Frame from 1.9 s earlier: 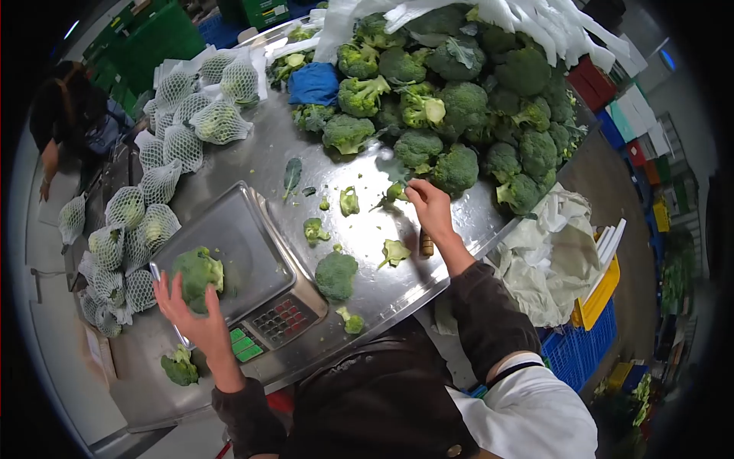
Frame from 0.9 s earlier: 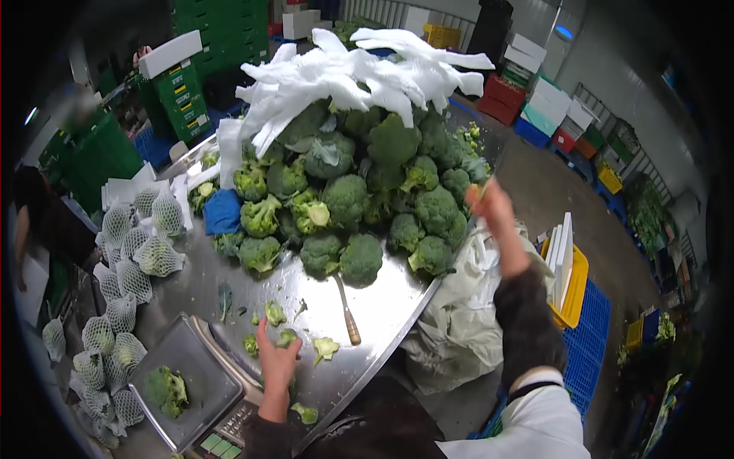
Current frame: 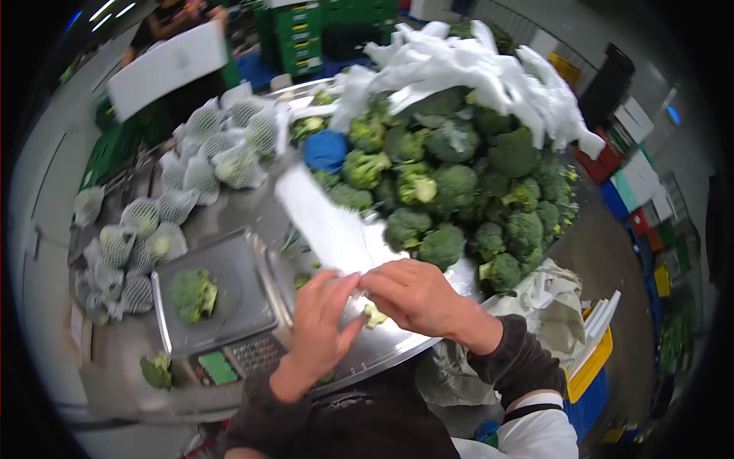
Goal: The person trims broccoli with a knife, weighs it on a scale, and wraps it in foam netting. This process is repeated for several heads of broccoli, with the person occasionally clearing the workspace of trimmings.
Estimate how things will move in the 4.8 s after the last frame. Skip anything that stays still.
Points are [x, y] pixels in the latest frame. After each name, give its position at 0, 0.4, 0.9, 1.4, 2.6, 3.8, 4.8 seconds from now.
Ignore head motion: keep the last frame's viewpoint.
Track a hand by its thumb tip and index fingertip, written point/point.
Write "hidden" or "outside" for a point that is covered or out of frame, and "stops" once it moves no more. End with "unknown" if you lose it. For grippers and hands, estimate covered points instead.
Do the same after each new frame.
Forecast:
broccoli head: [193, 294] [193, 294] [193, 294] [193, 294] [200, 294] [151, 172] [151, 172]
broccoli head: [442, 246] [442, 246] [442, 246] [442, 246] [442, 246] [405, 255] [193, 299]
white foam net sleeve: [333, 229] [397, 256] [338, 377] [259, 373] [208, 293] [151, 172] [151, 172]
white foam net sleeve: [307, 207] [293, 302] [295, 284] [295, 284] [295, 284] [295, 284] [283, 295]
left hand: [353, 308]/[351, 282] [338, 321]/[335, 312] [266, 332]/[256, 309] [210, 355]/[225, 351] [175, 301]/[187, 282] [249, 287]/[266, 274] [243, 323]/[220, 291]
right hand: [380, 296]/[367, 282] [431, 219]/[428, 202] [268, 318]/[256, 307] [218, 327]/[214, 337] [226, 322]/[222, 330] [410, 271]/[426, 254] [299, 311]/[299, 299]

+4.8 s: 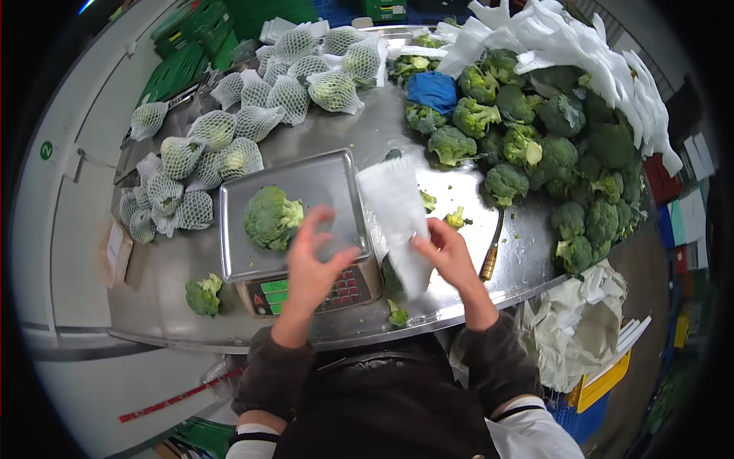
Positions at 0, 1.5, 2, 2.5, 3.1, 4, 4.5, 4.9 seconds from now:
broccoli head: [273, 217] [273, 217] [273, 217] [249, 248] [233, 164] [224, 103] stops
broccoli head: [505, 184] [505, 184] [505, 184] [505, 184] [505, 184] [484, 184] [279, 213] [276, 221]
white foam net sleeve: [396, 224] [424, 247] [297, 294] [267, 298] [237, 171] [224, 103] stops
left hand: [350, 248]/[326, 208] [315, 271]/[313, 268] [279, 293]/[285, 281] [209, 249]/[232, 232] [218, 176]/[232, 160] [330, 193]/[332, 168] [289, 227]/[253, 199] [298, 224]/[261, 195]
right hand: [411, 244]/[410, 231] [367, 222]/[355, 224] [295, 230]/[286, 239] [273, 242]/[260, 247] [339, 227]/[330, 232] [471, 195]/[505, 174] [450, 138]/[462, 117] [511, 85]/[511, 79]

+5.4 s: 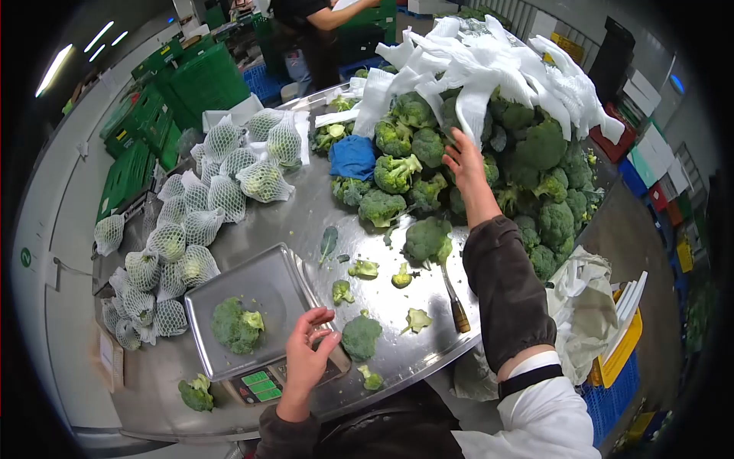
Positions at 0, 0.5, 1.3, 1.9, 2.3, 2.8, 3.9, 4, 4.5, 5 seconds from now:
broccoli head: [237, 325] [237, 325] [237, 325] [237, 325] [237, 325] [271, 387] [136, 333] [132, 333] [138, 343] [138, 343]
broccoli head: hidden hidden [465, 174] [465, 174] [465, 174] [465, 174] [465, 174] [465, 174] [472, 170] [440, 216]
white foam net sleeve: [471, 111] [469, 125] [351, 370] [291, 388] [242, 343] [261, 389] [136, 333] [132, 333] [138, 343] [138, 343]
left hand: [335, 336]/[323, 310] [353, 334]/[350, 317] [311, 336]/[329, 323] [230, 362]/[240, 358] [217, 353]/[223, 345] [219, 375]/[246, 359] [132, 338]/[133, 335] [143, 337]/[139, 333] [184, 364]/[174, 352] [293, 338]/[289, 312]
right hand: [455, 134]/[454, 132] [467, 162]/[459, 161] [335, 310]/[329, 304] [290, 383]/[288, 390] [241, 312]/[234, 303] [259, 342]/[249, 356] [398, 266]/[401, 257] [427, 236]/[433, 224] [463, 185]/[501, 162] [443, 237]/[455, 227]

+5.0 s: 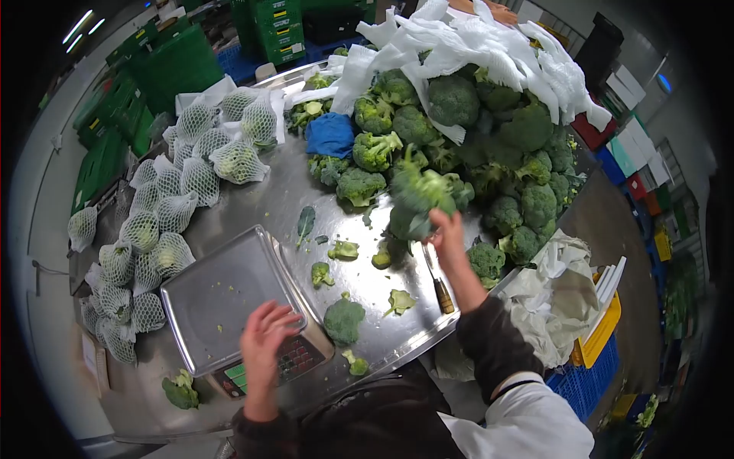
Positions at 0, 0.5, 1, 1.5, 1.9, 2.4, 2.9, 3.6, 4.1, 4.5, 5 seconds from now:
broccoli head: [422, 195] [208, 313] [205, 311] [205, 311] [205, 311] [205, 311] [205, 311] [201, 391] [137, 345] [160, 357] [160, 357]
broccoli head: [485, 262] [485, 262] [485, 262] [485, 262] [485, 262] [485, 262] [485, 262] [485, 262] [485, 262] [474, 259] [234, 310]
white foam net sleeve: [431, 111] [431, 111] [419, 128] [305, 335] [364, 348] [267, 405] [213, 333] [202, 392] [137, 345] [160, 357] [160, 357]
left hand: [276, 327]/[270, 300] [221, 326]/[186, 298] [250, 324]/[220, 294] [308, 326]/[305, 311] [280, 339]/[294, 322] [216, 360]/[225, 364] [190, 347]/[188, 335] [172, 386]/[187, 365] [128, 363]/[135, 357] [191, 335]/[183, 316] [247, 331]/[209, 304]
right hand: [427, 216]/[438, 206] [407, 203]/[415, 183] [420, 181]/[422, 162] [341, 324]/[338, 289] [306, 304]/[298, 310] [266, 375]/[263, 379] [217, 303]/[213, 290] [219, 364]/[210, 374] [347, 293]/[349, 271] [463, 272]/[490, 245] [356, 191]/[358, 161]

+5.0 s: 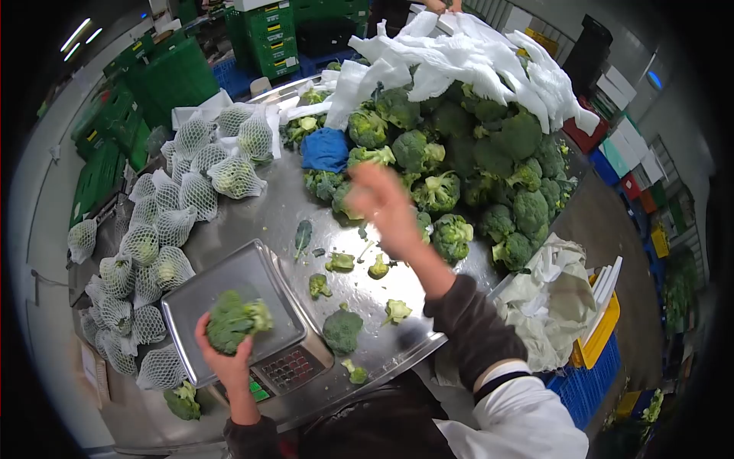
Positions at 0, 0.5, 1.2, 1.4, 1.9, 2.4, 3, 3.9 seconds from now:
broccoli head: [235, 321] [220, 332] stops
white foam net sleeve: [434, 78] [379, 134] [310, 342] [292, 348] [275, 388] [284, 417] [284, 427] [326, 415]
white foam net sleeve: hidden hidden [362, 266] [329, 265] stops
bunch of white foam net sleeves: [493, 75] [493, 75] [415, 188] [388, 223] stops
long-stemmed broccoli floret: [356, 373] [356, 373] [356, 373] [356, 373] [356, 373] [356, 373] [356, 373] [353, 350]
left hand: [249, 341]/[211, 315] [242, 342]/[214, 324] [321, 344]/[310, 328] [315, 356]/[294, 341] [302, 373]/[293, 363] [292, 388]/[288, 369] [265, 405]/[258, 389] [334, 376]/[333, 365]
right hand: [351, 204]/[352, 176] [391, 186]/[397, 171] [409, 250]/[416, 246] [337, 301]/[344, 260] [300, 327]/[294, 309] [326, 331]/[319, 314] [377, 284]/[370, 275] [371, 342]/[345, 349]

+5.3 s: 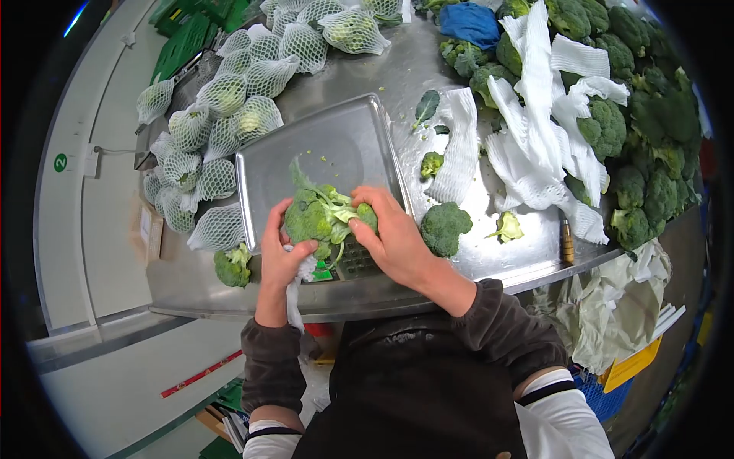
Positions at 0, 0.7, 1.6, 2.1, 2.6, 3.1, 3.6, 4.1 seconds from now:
white foam net sleeve: [298, 287] [315, 251] [416, 318] [418, 313] [440, 331] [440, 329] [427, 322] [288, 274]
wooden-handled knife: [565, 235] [565, 235] [569, 235] [557, 258] [500, 256] [540, 258] [552, 224] [552, 224]
long-stemmed broccoli floret: [360, 216] [386, 212] [462, 242] [455, 239] [474, 260] [473, 266] [454, 242] [391, 192]
left hand: [312, 241]/[293, 201] [323, 225]/[317, 196] [446, 243]/[467, 253] [439, 236]/[466, 245] [467, 266]/[479, 257] [459, 265]/[473, 269] [450, 257]/[458, 245] [290, 213]/[269, 186]
right hand: [355, 226]/[361, 202] [386, 211]/[377, 190] [565, 249]/[577, 237] [565, 272]/[549, 271] [514, 282]/[509, 280] [538, 267]/[536, 266] [495, 264]/[504, 229] [405, 214]/[402, 180]

